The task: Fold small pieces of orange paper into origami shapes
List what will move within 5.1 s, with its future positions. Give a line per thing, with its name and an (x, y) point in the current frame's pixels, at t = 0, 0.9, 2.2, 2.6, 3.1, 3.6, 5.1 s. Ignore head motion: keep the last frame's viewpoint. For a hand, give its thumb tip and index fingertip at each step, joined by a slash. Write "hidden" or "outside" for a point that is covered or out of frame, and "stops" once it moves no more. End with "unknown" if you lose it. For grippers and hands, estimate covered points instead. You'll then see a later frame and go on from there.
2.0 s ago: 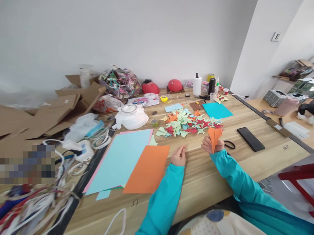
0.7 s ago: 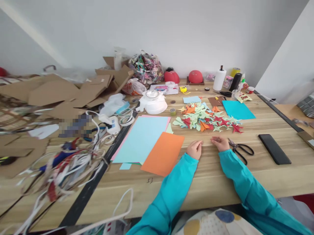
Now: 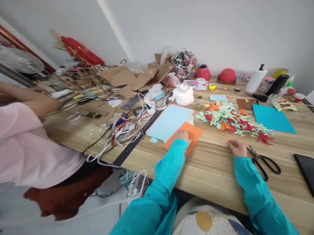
small orange paper sheet: (190, 135) (191, 140) (212, 146) (226, 164) (228, 156) (219, 141) (219, 141)
left hand: (193, 140)/(186, 134) (185, 138)/(184, 137) (206, 143)/(203, 142) (215, 162)/(215, 157) (213, 157)/(217, 151) (209, 143)/(210, 143) (211, 140)/(206, 146)
right hand: (227, 143)/(228, 141) (226, 142)/(227, 141) (222, 150)/(221, 141) (241, 167)/(239, 164) (241, 152)/(241, 150) (236, 145)/(232, 142) (234, 146)/(244, 135)

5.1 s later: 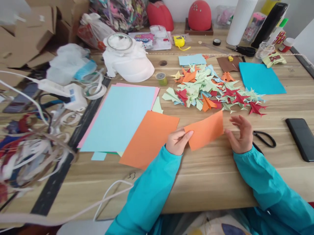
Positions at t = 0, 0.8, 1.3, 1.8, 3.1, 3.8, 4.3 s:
small orange paper sheet: (205, 131) (208, 133) stops
left hand: (192, 133)/(188, 143) (193, 144)/(202, 136) (196, 137)/(200, 128) (207, 148)/(209, 138) (206, 152)/(207, 138) stops
right hand: (226, 132)/(239, 115) (215, 147)/(210, 144) (216, 140)/(215, 142) (217, 135)/(218, 136) (216, 134)/(212, 128) stops

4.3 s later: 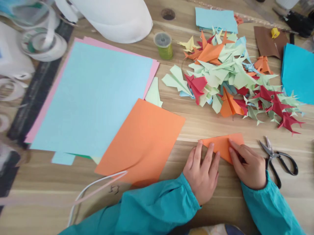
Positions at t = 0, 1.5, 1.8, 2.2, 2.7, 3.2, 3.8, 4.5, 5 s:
left hand: (216, 172)/(219, 153) (218, 174)/(219, 154) (218, 173)/(219, 153) (218, 173)/(219, 153) (218, 171)/(216, 150) (219, 172)/(216, 150) (223, 176)/(218, 148) (226, 189)/(227, 160) (222, 184)/(220, 153)
right hand: (232, 151)/(228, 140) (232, 151)/(229, 140) (232, 150)/(228, 140) (232, 151)/(229, 140) (233, 150)/(228, 141) (233, 149)/(228, 140) (233, 148)/(228, 139) (231, 147)/(225, 138) (225, 153)/(227, 139)

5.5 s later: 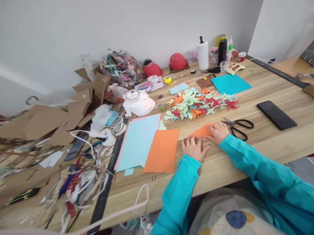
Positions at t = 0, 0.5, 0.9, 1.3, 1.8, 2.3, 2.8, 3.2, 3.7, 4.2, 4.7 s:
small orange paper sheet: (203, 131) (206, 132) (204, 128) (204, 127) (205, 127) (204, 127) (203, 127) (200, 128) (198, 127) (199, 129) (203, 133)
left hand: (208, 147)/(201, 136) (208, 147)/(201, 136) (202, 139)/(201, 131) (204, 137)/(199, 131) (206, 134)/(198, 129) (207, 132)/(196, 126) (209, 141)/(201, 133) (205, 138)/(201, 131) (204, 140)/(202, 133) (207, 141)/(202, 133) (210, 145)/(204, 138)
right hand: (206, 137)/(207, 127) (213, 139)/(213, 128) (204, 140)/(203, 136) (202, 142)/(200, 135) (203, 142)/(203, 138) (203, 142)/(202, 138) (205, 138)/(201, 135) (201, 132)/(198, 129) (197, 129)/(197, 126) (197, 123)/(195, 119) (200, 123)/(195, 119)

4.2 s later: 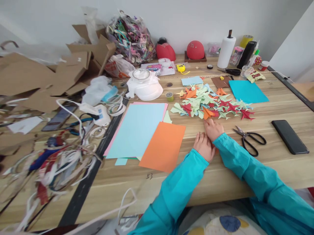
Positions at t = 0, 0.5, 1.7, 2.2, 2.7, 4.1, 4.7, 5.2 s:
small orange paper sheet: (208, 132) (212, 137) (212, 143) (210, 138) (211, 139) (213, 134) (214, 132) (213, 128)
left hand: (216, 147)/(211, 137) (219, 153)/(211, 143) (210, 137)/(210, 129) (211, 147)/(212, 139) (212, 157)/(212, 150) (210, 137)/(205, 128) (211, 139)/(212, 134) (211, 138)/(210, 136)
right hand: (207, 126)/(205, 120) (210, 126)/(205, 120) (207, 127)/(204, 124) (209, 127)/(205, 122) (210, 126)/(205, 122) (218, 130)/(218, 119) (222, 128)/(218, 126) (216, 139)/(215, 132)

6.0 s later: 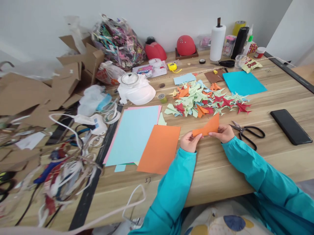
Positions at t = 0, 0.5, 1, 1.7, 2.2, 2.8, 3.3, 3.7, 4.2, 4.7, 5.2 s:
left hand: (202, 134)/(200, 132) (203, 134)/(201, 131) (202, 133)/(202, 132) (203, 134)/(204, 137) (198, 131)/(199, 138) (208, 138)/(207, 141) (210, 140)/(208, 142) (209, 138)/(207, 141) (208, 137)/(207, 141) (205, 136)/(204, 139) (208, 138)/(204, 135)
right hand: (209, 134)/(209, 131) (208, 136)/(207, 132) (208, 133)/(207, 132) (210, 131)/(209, 128) (209, 132)/(209, 128) (208, 136)/(206, 133) (208, 136)/(206, 133) (208, 141)/(206, 134) stops

